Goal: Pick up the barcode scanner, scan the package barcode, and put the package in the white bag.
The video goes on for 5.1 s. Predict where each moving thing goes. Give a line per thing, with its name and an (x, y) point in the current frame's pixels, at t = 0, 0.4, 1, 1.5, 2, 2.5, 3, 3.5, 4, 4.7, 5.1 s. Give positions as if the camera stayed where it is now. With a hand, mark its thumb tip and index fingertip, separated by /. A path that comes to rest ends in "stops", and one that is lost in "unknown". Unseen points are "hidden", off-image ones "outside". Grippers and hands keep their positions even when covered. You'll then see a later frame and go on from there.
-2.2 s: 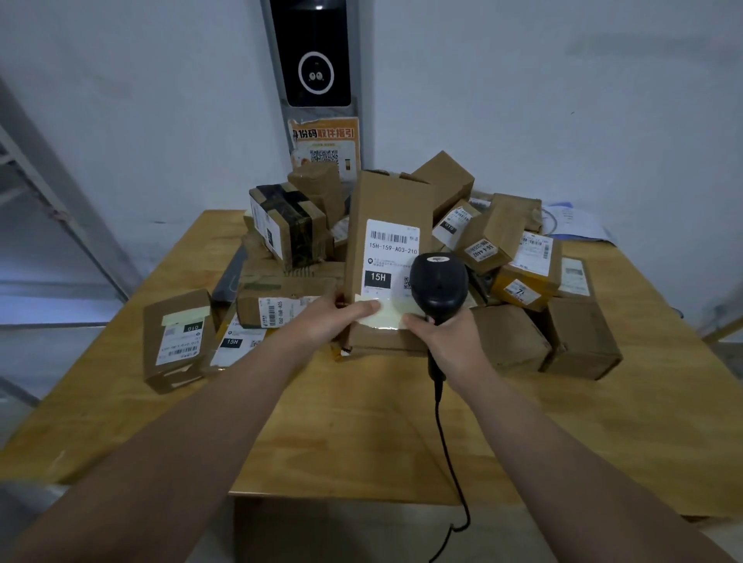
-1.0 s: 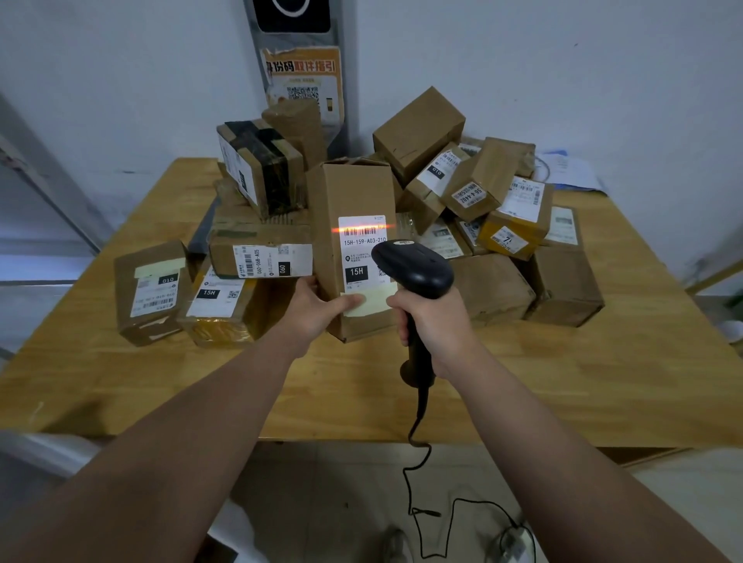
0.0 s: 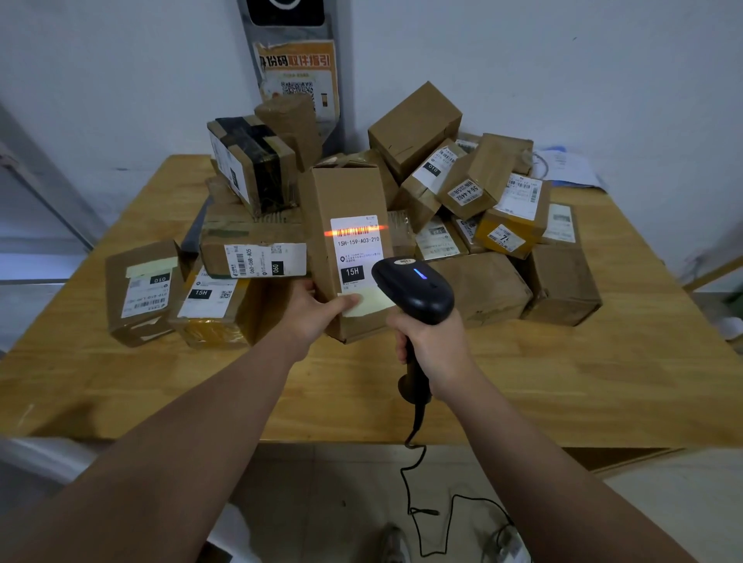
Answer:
black barcode scanner: (414, 309) (415, 310) (231, 437) outside outside outside outside (188, 498) (331, 340) (360, 133) (368, 147)
tall cardboard box with 15H label: (347, 250) (348, 251) (179, 379) outside outside outside outside hidden hidden hidden hidden
cardboard box with black tape and 010 label: (252, 165) (252, 165) (252, 165) (252, 165) (252, 165) (252, 165) (252, 165) (252, 165) (252, 165) (240, 141) (244, 147)
left hand: (361, 297)/(324, 280) (359, 297)/(327, 278) (192, 455)/(154, 413) outside outside outside outside (103, 539)/(117, 507) (243, 363)/(252, 342) (311, 137)/(269, 113) (294, 150)/(257, 132)
right hand: (388, 319)/(401, 340) (387, 319)/(399, 338) (200, 462)/(212, 480) outside outside outside outside (183, 530)/(185, 542) (316, 365)/(323, 376) (340, 144)/(348, 157) (349, 159)/(354, 167)

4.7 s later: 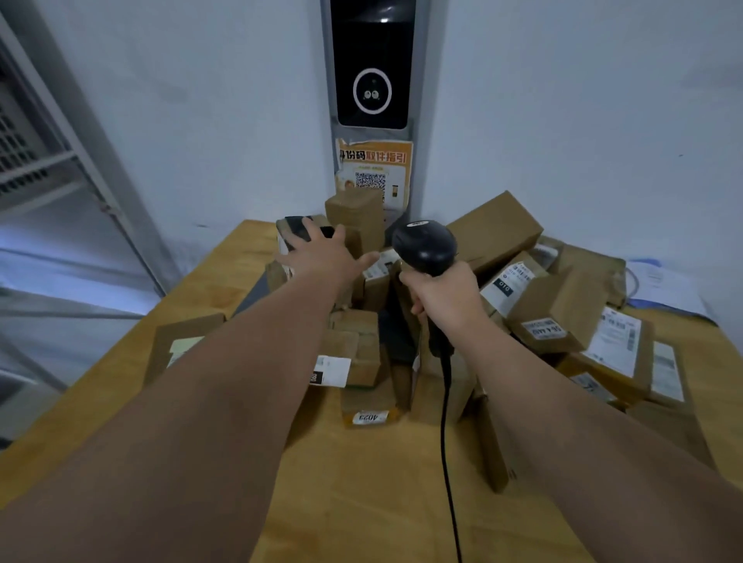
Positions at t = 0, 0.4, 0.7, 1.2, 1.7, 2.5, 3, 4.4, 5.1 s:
black barcode scanner: (430, 267) (436, 276) (478, 277) (489, 345) (491, 353) (444, 445) (442, 457) outside outside
cardboard box with black tape and 010 label: (304, 240) (308, 244) (361, 244) (410, 315) (406, 400) (376, 391) (377, 391) outside outside
left hand: (375, 251)/(337, 220) (355, 259)/(322, 236) (375, 298)/(340, 224) (380, 401)/(417, 360) (382, 403)/(381, 365) (367, 420)/(352, 376) (373, 420)/(353, 368) outside outside
right hand: (406, 274)/(413, 291) (413, 285)/(417, 296) (444, 266)/(446, 268) (453, 317)/(458, 310) (450, 359)/(448, 343) (418, 459)/(428, 447) (417, 460)/(419, 483) outside outside

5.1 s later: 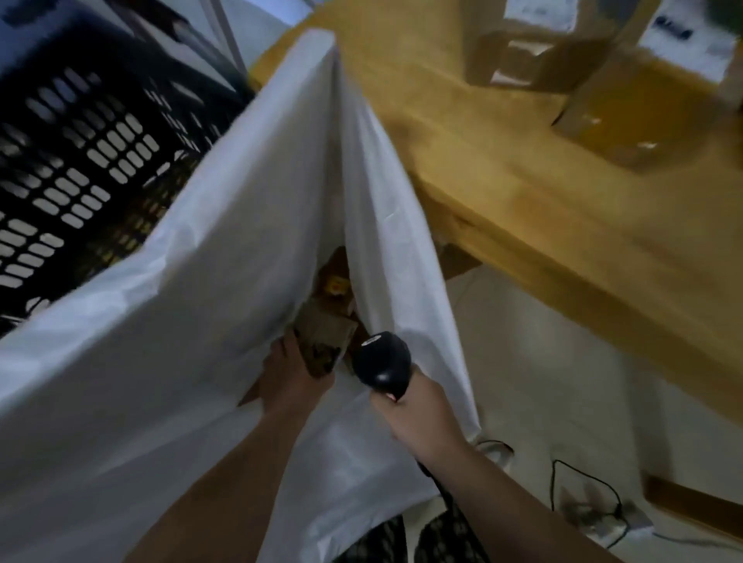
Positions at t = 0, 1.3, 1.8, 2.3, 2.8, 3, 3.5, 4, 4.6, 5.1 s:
black barcode scanner: (385, 373) (390, 366) (721, 341) outside outside outside outside outside outside outside
cardboard box with black tape and 010 label: (322, 337) (332, 385) (335, 393) stops
left hand: (333, 370)/(288, 331) (322, 387)/(313, 368) (554, 288)/(531, 216) outside outside outside outside outside outside outside
right hand: (371, 388)/(380, 377) (380, 383)/(393, 360) (681, 364)/(718, 369) outside outside outside outside outside outside outside

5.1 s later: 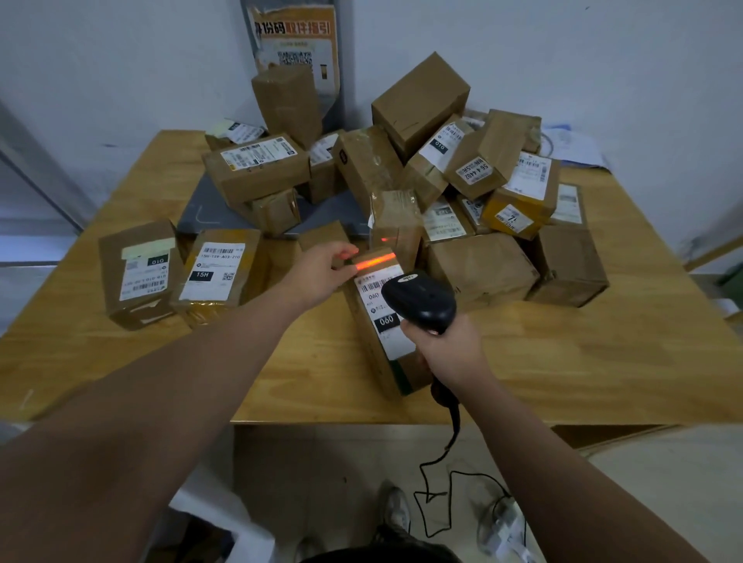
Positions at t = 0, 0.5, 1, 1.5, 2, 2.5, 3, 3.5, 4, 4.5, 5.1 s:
black barcode scanner: (425, 320) (432, 314) (460, 331) (387, 289) (380, 295) (384, 298) (377, 301) (228, 422) (160, 542) (176, 533) (173, 533)
long P&G cardboard box with green tape: (389, 323) (385, 319) (393, 318) (329, 277) (323, 276) (325, 276) (314, 282) (170, 397) (103, 553) (139, 547) (140, 555)
left hand: (356, 267)/(357, 248) (374, 290)/(336, 282) (361, 261)/(351, 268) (304, 233)/(293, 212) (299, 235)/(286, 212) (300, 233)/(288, 211) (284, 246)/(263, 224) (104, 414)/(57, 369) outside (180, 532)/(163, 492) (119, 560)/(114, 541)
right hand: (402, 323)/(411, 328) (407, 319)/(414, 313) (435, 339)/(441, 338) (358, 296)/(368, 305) (356, 302)/(367, 314) (360, 305)/(371, 317) (354, 312)/(366, 322) (205, 442)/(213, 459) outside (180, 551)/(176, 553) (174, 549)/(178, 547)

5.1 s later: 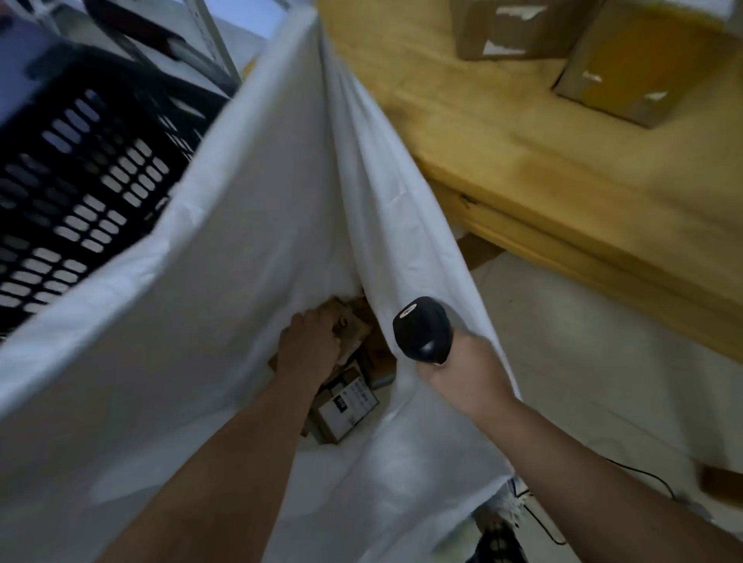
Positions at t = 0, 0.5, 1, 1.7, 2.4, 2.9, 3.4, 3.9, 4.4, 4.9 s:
black barcode scanner: (426, 337) (679, 292) outside outside outside outside outside outside outside outside
cardboard box with yellow tape and 15H label: (644, 58) (644, 58) (644, 58) (727, 57) outside outside outside outside outside outside
left hand: (334, 329)/(327, 309) (492, 293)/(478, 237) outside/(721, 52) outside outside outside outside outside outside outside
right hand: (419, 354)/(434, 356) (627, 321)/(687, 363) outside outside outside outside outside outside outside outside

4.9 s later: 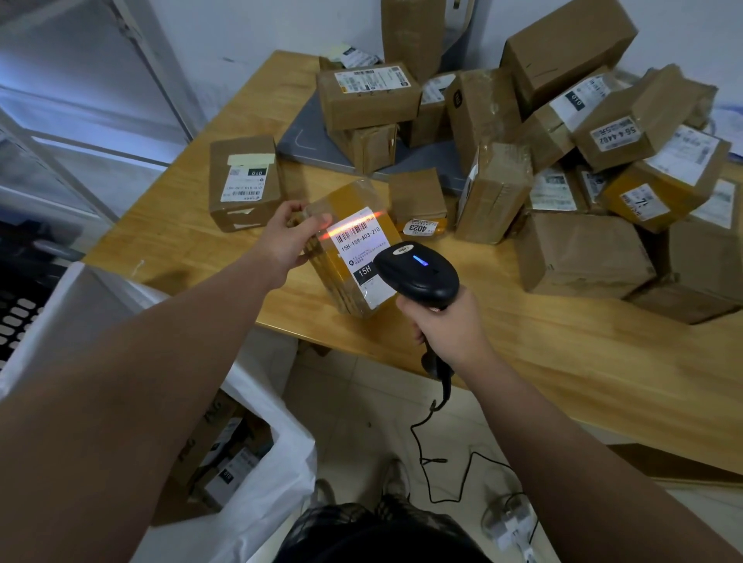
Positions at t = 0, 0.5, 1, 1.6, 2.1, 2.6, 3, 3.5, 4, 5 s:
black barcode scanner: (421, 294) (416, 298) (225, 415) (186, 458) (199, 451) (215, 407) (291, 315) (451, 218) (494, 205) (411, 231)
cardboard box with yellow tape and 15H label: (352, 248) (352, 256) (89, 418) (152, 485) (175, 525) (153, 513) (153, 513) hidden hidden hidden
small cardboard box with 4023 sticker: (418, 203) (418, 203) (418, 203) (418, 203) (418, 203) (418, 203) (418, 203) (418, 203) (417, 197) (368, 214)
left hand: (330, 217)/(315, 204) (333, 222)/(309, 205) (110, 444)/(59, 403) (169, 512)/(139, 468) (169, 510)/(171, 511) (169, 418)/(174, 406) (207, 315)/(219, 296) (372, 216)/(369, 196) (451, 205)/(420, 181) (363, 207)/(339, 209)
right hand: (399, 301)/(405, 304) (391, 307)/(399, 308) (204, 435)/(209, 452) (172, 478)/(186, 453) (187, 467)/(204, 452) (203, 425)/(222, 411) (274, 326)/(281, 335) (426, 215)/(434, 223) (473, 202)/(476, 208) (375, 233)/(386, 216)

